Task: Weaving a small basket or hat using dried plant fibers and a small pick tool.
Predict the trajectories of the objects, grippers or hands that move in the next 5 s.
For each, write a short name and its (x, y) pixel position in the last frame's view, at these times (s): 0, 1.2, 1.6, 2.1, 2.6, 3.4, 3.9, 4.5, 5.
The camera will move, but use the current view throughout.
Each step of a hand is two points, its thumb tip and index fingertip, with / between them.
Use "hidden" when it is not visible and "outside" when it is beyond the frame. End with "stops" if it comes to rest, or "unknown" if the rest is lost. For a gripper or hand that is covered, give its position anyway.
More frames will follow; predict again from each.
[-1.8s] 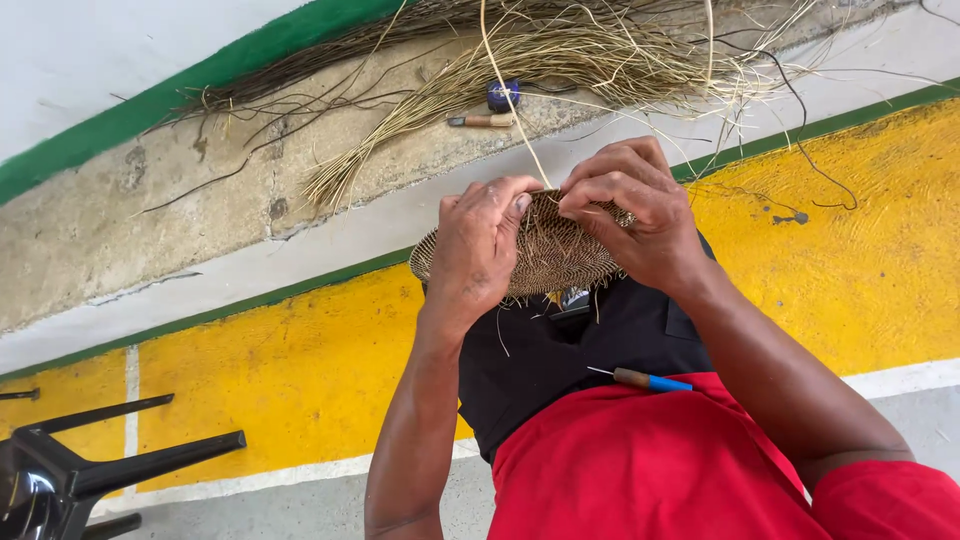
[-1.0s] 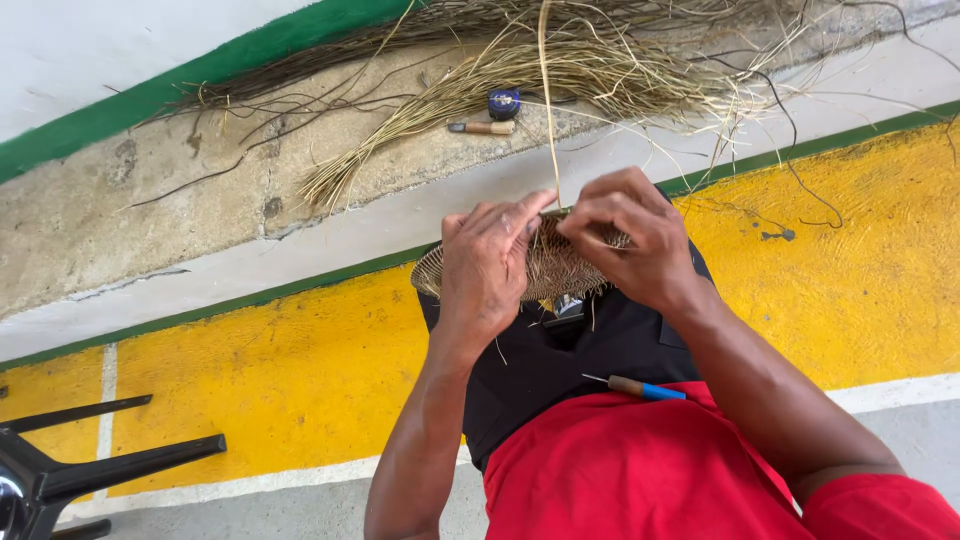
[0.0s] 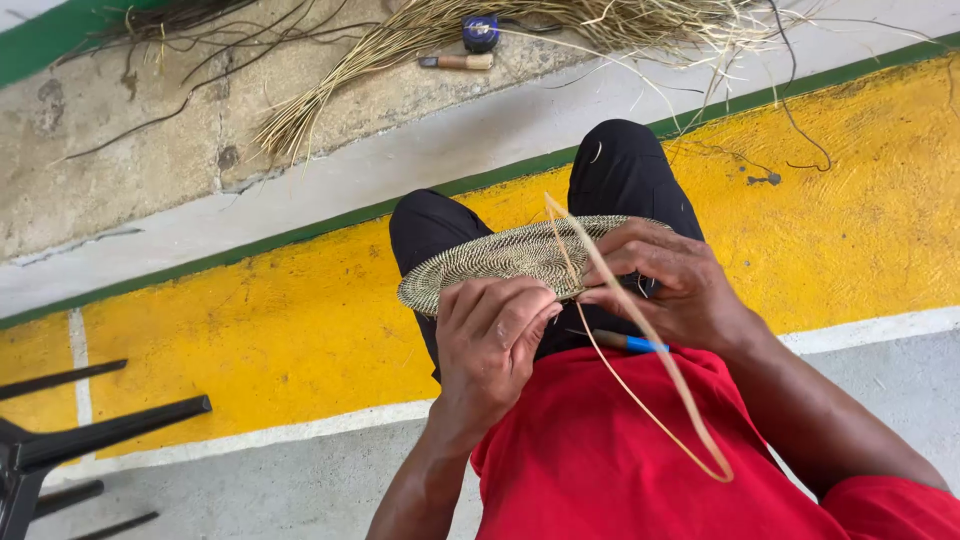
oval woven basket base: (533, 264) (528, 287) (538, 300) (527, 300) (535, 322) (539, 327) (545, 319) (527, 310) (538, 311)
long pale fiber strand: (682, 397) (787, 172) (600, 411) (551, 144) (626, 292) (535, 110) (575, 145) (646, 74) (581, 239)
left hand: (558, 310)/(549, 292) (553, 301)/(566, 281) (548, 280)/(553, 263) (555, 253)/(551, 238) (575, 246)/(566, 240) (566, 273)/(594, 259) (568, 272)/(600, 259) (552, 230)/(552, 216) (559, 237)/(554, 223)
right hand: (587, 306)/(591, 280) (560, 124)/(550, 130) (577, 239)/(566, 241) (597, 154)/(578, 163) (619, 170)/(608, 183) (604, 14)/(589, 59) outside outside (587, 185)/(584, 158)

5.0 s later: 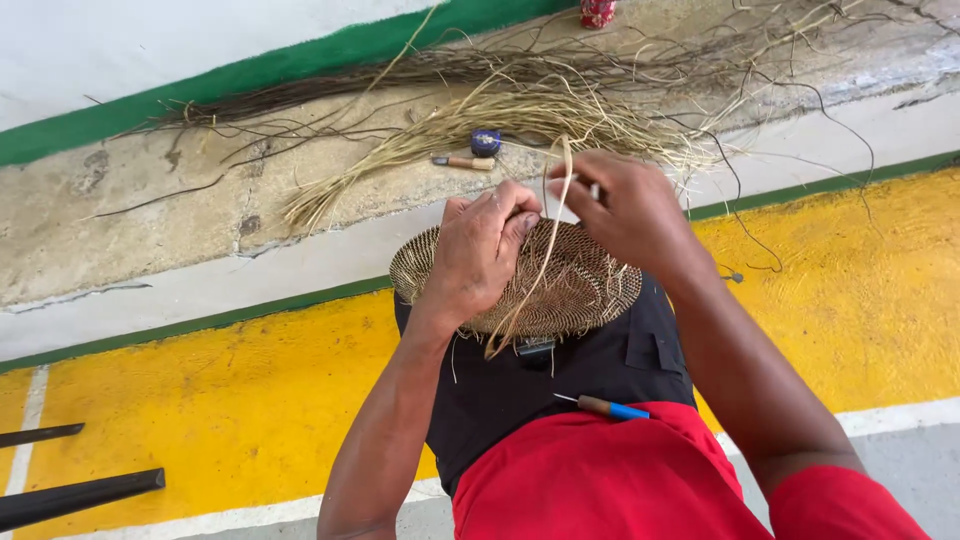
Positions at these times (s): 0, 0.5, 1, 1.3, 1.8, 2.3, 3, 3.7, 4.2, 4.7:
oval woven basket base: (518, 279) (507, 282) (511, 287) (503, 284) (503, 287) (500, 288) (502, 286) (521, 280) (518, 278) (509, 263)
long pale fiber strand: (554, 233) (539, 165) (520, 152) (690, 248) (511, 162) (655, 56) (670, 415) (506, 153) (494, 188) (538, 205)
left hand: (537, 216)/(533, 208) (532, 202)/(526, 201) (544, 212)/(548, 211) (525, 190)/(526, 192) (518, 238)/(526, 226) (514, 248)/(540, 213) (501, 274)/(534, 236) (519, 255)/(540, 239) (519, 249)/(536, 239) (513, 209)/(517, 198)
right hand: (559, 187)/(557, 171) (665, 214)/(644, 220) (557, 251)/(541, 240) (792, 300)/(765, 285) (559, 257)/(565, 250) (546, 259)/(550, 248) (538, 207)/(531, 218) (547, 82)/(554, 107) (472, 102)/(490, 126) unknown

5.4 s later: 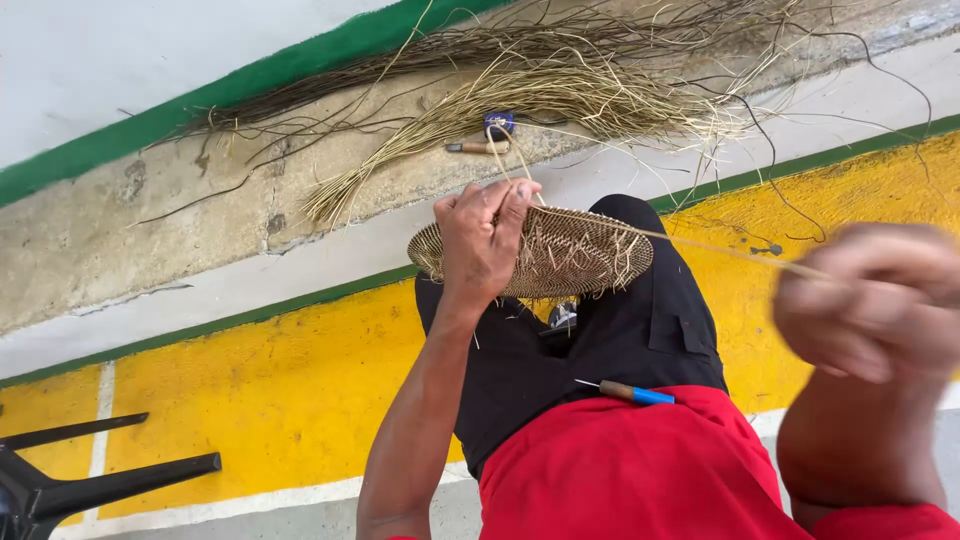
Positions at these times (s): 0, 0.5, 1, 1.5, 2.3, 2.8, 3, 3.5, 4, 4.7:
oval woven basket base: (531, 252) (539, 258) (532, 260) (537, 260) (539, 270) (546, 277) (545, 283) (530, 277) (528, 287) (525, 288)
long pale fiber strand: (675, 240) (524, 128) (562, 110) (611, 362) (567, 159) (560, 190) (543, 179) (684, 118) (552, 139) (517, 116)
left hand: (528, 192)/(537, 189) (534, 221)/(543, 210) (530, 234)/(554, 202) (533, 253)/(570, 208) (546, 231)/(573, 209) (550, 221)/(574, 207) (549, 227)/(570, 215) (534, 198)/(545, 191) (543, 206)/(549, 211) (525, 229)/(546, 205)
right hand: (824, 298)/(780, 297) (590, 241)/(601, 231) (567, 237)/(571, 226) (568, 223)/(561, 222) (574, 105)/(589, 133) (552, 153)/(558, 177) (520, 108)/(538, 124) outside (580, 232)/(562, 230) (573, 229)/(578, 219)

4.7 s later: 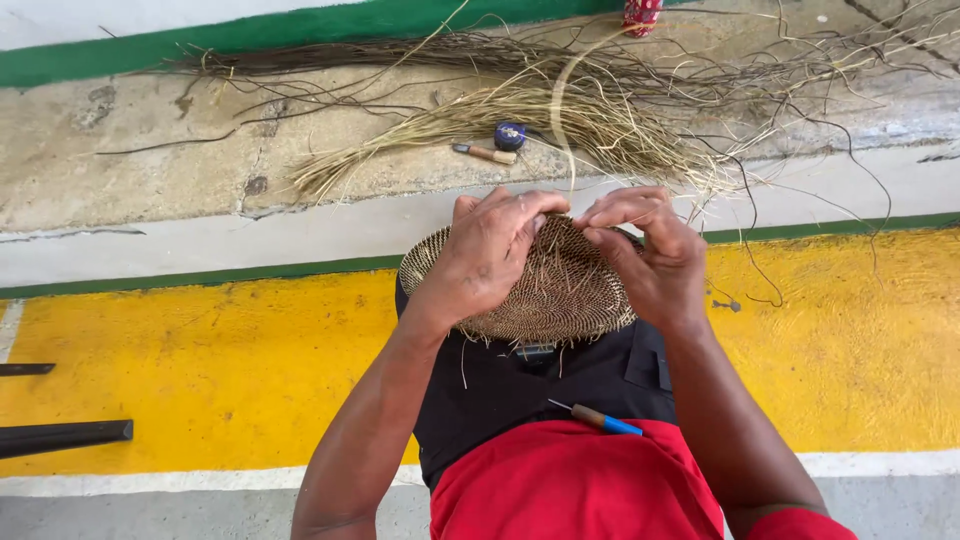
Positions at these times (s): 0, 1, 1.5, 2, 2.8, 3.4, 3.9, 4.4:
oval woven basket base: (528, 280) (528, 279) (529, 277) (532, 274) (552, 265) (548, 280) (549, 276) (534, 264)
long pale fiber strand: (558, 112) (578, 111) (585, 111) (588, 111) (561, 146) (576, 152) (543, 180) hidden
left hand: (539, 224)/(563, 205) (536, 228)/(567, 200) (543, 228)/(571, 203) (538, 232)/(565, 203) (536, 241)/(569, 215) (543, 242)/(570, 226) (547, 235)/(569, 221) (535, 207)/(541, 183)
right hand: (586, 233)/(595, 223) (574, 233)/(582, 222) (570, 231)/(576, 220) (568, 239)/(574, 228) (587, 95)/(582, 105) (614, 44)/(614, 85) (536, 99)/(552, 137) unknown

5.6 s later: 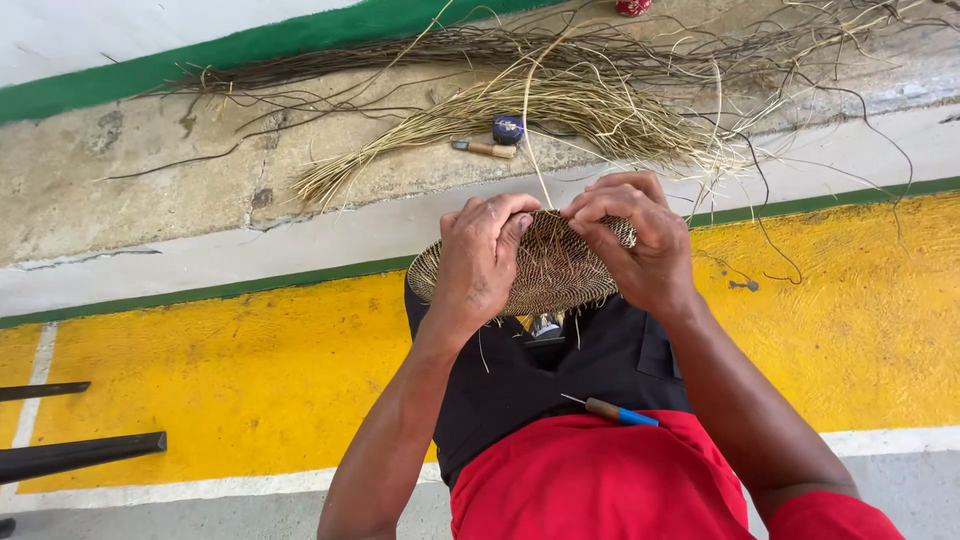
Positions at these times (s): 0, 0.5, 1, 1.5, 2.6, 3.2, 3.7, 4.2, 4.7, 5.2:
oval woven basket base: (534, 264) (533, 267) (536, 267) (527, 284) (541, 272) (548, 276) (542, 274) (543, 281) (522, 267) (525, 263)
long pale fiber strand: (526, 120) (514, 124) (544, 118) (679, 238) (598, 136) (567, 185) (774, 26) (556, 160) (536, 137) (558, 106)
left hand: (530, 219)/(536, 205) (532, 223)/(536, 201) (541, 232)/(544, 221) (557, 245)/(582, 235) (563, 239)/(584, 228) (564, 235)/(581, 228) (566, 214)/(572, 205) (571, 207)/(562, 226) (566, 167)/(558, 194) (558, 196)/(576, 190)
right hand: (572, 230)/(582, 222) (562, 230)/(566, 221) (552, 199)/(540, 190) (598, 199)/(585, 182) (640, 56)/(635, 87) (577, 107)/(592, 137) outside (604, 242)/(588, 226) (681, 321)/(672, 310) (582, 204)/(587, 201)

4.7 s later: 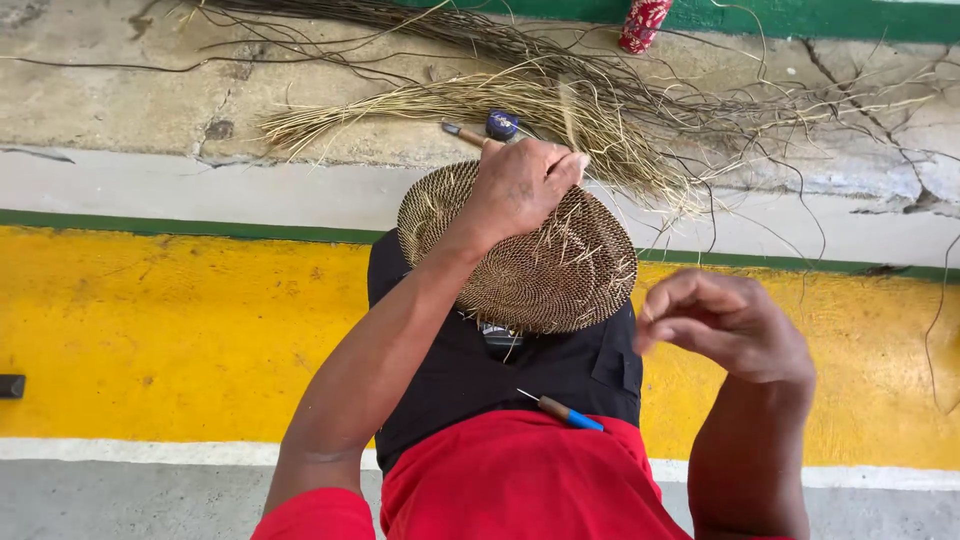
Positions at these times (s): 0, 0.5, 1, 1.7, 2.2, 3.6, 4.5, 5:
oval woven basket base: (518, 247) (526, 242) (531, 248) (543, 256) (552, 258) (545, 251) (536, 244) (542, 250)
long pale fiber strand: (570, 120) (597, 95) (595, 317) (583, 276) (541, 188) (567, 228) (598, 143) (591, 126)
left hand: (585, 158)/(567, 184) (572, 183)/(588, 183) (565, 200)/(588, 198) (563, 223)/(582, 220) (555, 224)/(575, 220) (576, 197)/(566, 203) (548, 168)/(544, 188) (556, 214)/(571, 200)
right hand: (665, 321)/(660, 309) (594, 197)/(602, 193) (612, 184)/(607, 178) (579, 191)/(555, 201) (576, 176)/(545, 196) (592, 252)/(572, 255) (734, 322)/(732, 319) (598, 237)/(609, 230)

